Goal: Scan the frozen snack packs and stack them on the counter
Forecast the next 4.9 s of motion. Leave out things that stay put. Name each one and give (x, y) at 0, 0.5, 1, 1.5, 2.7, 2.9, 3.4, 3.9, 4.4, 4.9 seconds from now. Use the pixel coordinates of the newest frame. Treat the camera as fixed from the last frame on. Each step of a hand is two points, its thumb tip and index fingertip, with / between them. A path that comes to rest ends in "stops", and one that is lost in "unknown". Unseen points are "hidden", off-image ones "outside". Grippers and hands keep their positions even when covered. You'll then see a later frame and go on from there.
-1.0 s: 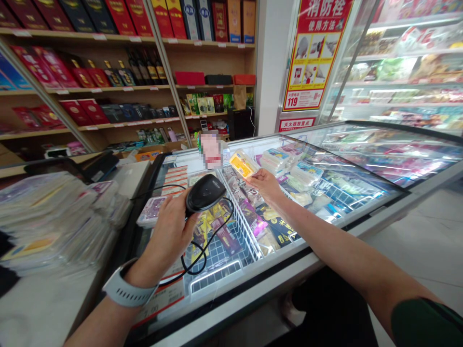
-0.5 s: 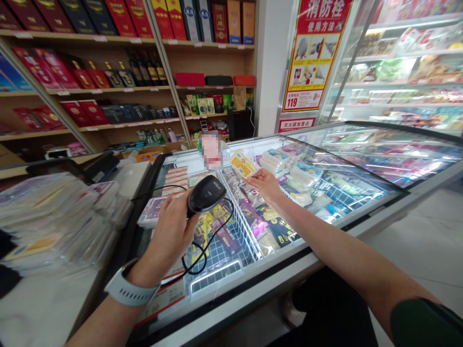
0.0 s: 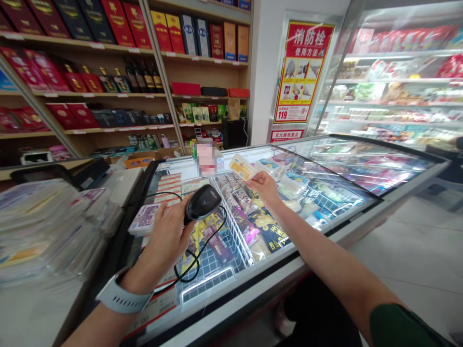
yellow-label clear snack pack: (242, 168) (298, 169) (297, 177) stops
purple-label clear snack pack: (145, 217) (145, 217) (145, 217) (145, 217) (145, 217) (145, 217) (144, 218) (181, 203) (212, 191) (238, 181)
right hand: (246, 181)/(255, 179) (306, 180)/(307, 176) (313, 186)/(307, 178) (310, 187)/(303, 174) (199, 205)/(187, 194) (183, 205)/(170, 199) (162, 218)/(143, 223) (172, 209)/(161, 208) (210, 184)/(209, 183) (243, 186)/(244, 185)

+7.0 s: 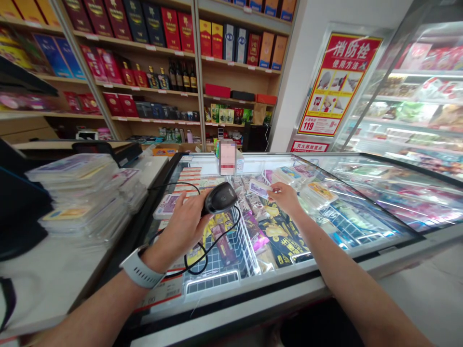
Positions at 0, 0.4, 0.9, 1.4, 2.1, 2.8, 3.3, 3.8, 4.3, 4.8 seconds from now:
purple-label clear snack pack: (260, 189) (258, 183) (253, 181) (252, 182) (252, 182) (275, 191) (300, 202) (301, 211) (302, 206) (293, 201)
right hand: (268, 192)/(269, 191) (265, 189)/(267, 188) (260, 189)/(265, 188) (259, 189)/(264, 189) (259, 188)/(263, 189) (285, 194)/(287, 194) (310, 206)/(312, 201) (299, 213)/(299, 210) (301, 211)/(299, 207) (286, 204)/(283, 197)

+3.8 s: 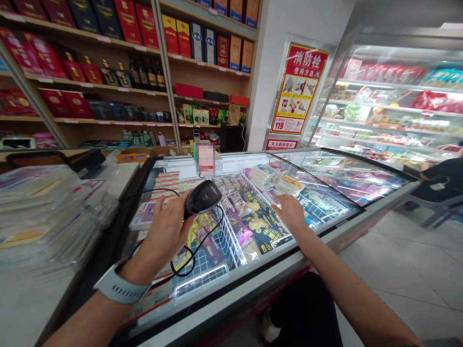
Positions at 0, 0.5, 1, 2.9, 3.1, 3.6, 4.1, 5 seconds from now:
purple-label clear snack pack: (276, 201) (277, 197) (269, 193) (275, 195) stops
purple-label clear snack pack: (143, 215) (143, 215) (143, 215) (143, 215) hidden hidden hidden (234, 191)
right hand: (275, 204)/(275, 201) (277, 203)/(275, 199) (263, 198)/(260, 192) unknown

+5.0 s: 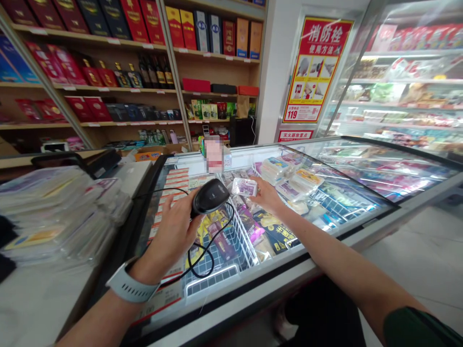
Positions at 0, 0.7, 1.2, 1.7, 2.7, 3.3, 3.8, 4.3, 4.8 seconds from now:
purple-label clear snack pack: (245, 187) (256, 189) (247, 185) (250, 179) (247, 178) (247, 177) (248, 178) (283, 179) (291, 191)
right hand: (252, 197)/(249, 180) (263, 183)/(261, 169) (251, 193)/(251, 191) (254, 188)/(255, 190) (255, 185)/(253, 183) (254, 185)/(253, 185) (255, 184)/(253, 182) (293, 184)/(291, 177) (299, 195)/(293, 190)

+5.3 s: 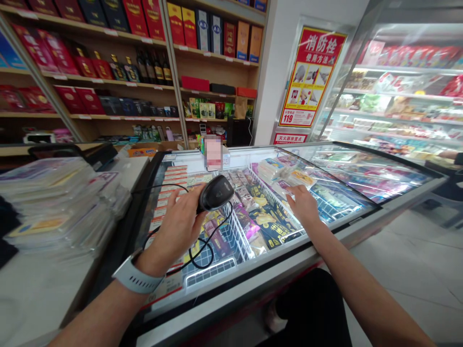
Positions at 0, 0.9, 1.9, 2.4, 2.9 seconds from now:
black corded barcode scanner: (216, 194) (213, 190) (205, 184) (200, 180) (198, 181)
left hand: (205, 208)/(207, 188) (201, 207)/(203, 184) (192, 202)/(191, 178) (187, 203)/(185, 176) (188, 202)/(182, 174)
right hand: (289, 194)/(286, 190) (266, 192)/(263, 191) (177, 174)/(165, 160) (124, 179)/(48, 158) (98, 187)/(33, 169)

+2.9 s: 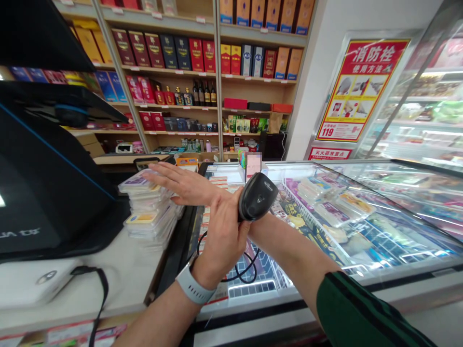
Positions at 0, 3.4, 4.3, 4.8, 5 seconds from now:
purple-label clear snack pack: (143, 181) hidden (284, 200) (289, 198) (289, 196)
left hand: (245, 216)/(245, 191) (249, 219)/(252, 198) (249, 217)/(250, 197) stops

